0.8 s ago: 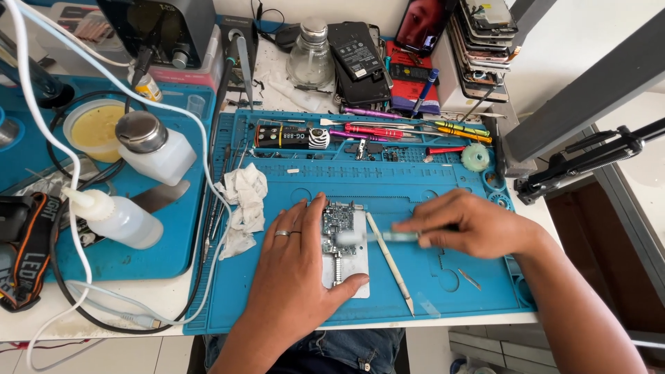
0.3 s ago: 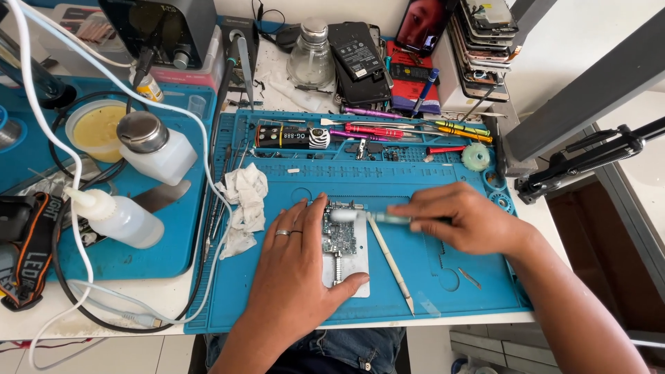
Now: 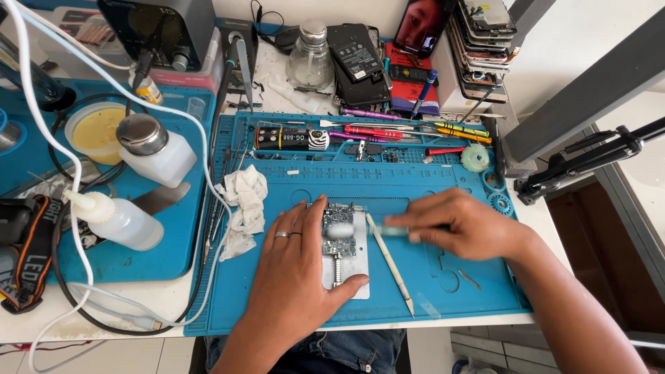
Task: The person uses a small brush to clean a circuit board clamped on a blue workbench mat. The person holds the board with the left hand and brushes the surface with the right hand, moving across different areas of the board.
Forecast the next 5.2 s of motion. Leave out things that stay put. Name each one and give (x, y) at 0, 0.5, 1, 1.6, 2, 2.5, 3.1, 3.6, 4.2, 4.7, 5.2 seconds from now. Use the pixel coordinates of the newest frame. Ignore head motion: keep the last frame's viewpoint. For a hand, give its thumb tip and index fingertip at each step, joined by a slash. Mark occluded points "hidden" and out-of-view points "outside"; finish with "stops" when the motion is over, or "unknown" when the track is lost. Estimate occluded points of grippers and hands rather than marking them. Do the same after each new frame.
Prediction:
teal and white toothbrush: (392, 231) (390, 227) (391, 215) (388, 220) (388, 227) (387, 238) (388, 229) (388, 246) (389, 234) (390, 244) (390, 235)
right hand: (409, 239)/(381, 220) (407, 236)/(382, 218) (410, 223)/(386, 206) (407, 234)/(381, 217) (406, 236)/(380, 218) (407, 245)/(380, 228) (407, 238)/(379, 220) (407, 253)/(379, 239) (407, 243)/(379, 225) (411, 250)/(382, 238) (409, 243)/(382, 225)

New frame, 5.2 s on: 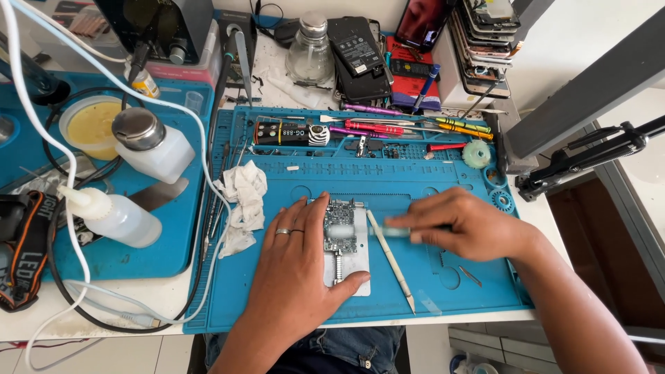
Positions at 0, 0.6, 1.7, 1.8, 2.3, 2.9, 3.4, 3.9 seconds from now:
teal and white toothbrush: (392, 232) (391, 251) (393, 221) (390, 231) (390, 242) (392, 228) (392, 238) (391, 235)
right hand: (411, 240)/(383, 222) (411, 257)/(382, 246) (411, 232)/(387, 212) (408, 238)/(384, 223) (409, 248)/(384, 235) (410, 236)/(385, 218) (413, 244)/(388, 232) (411, 243)/(386, 228)

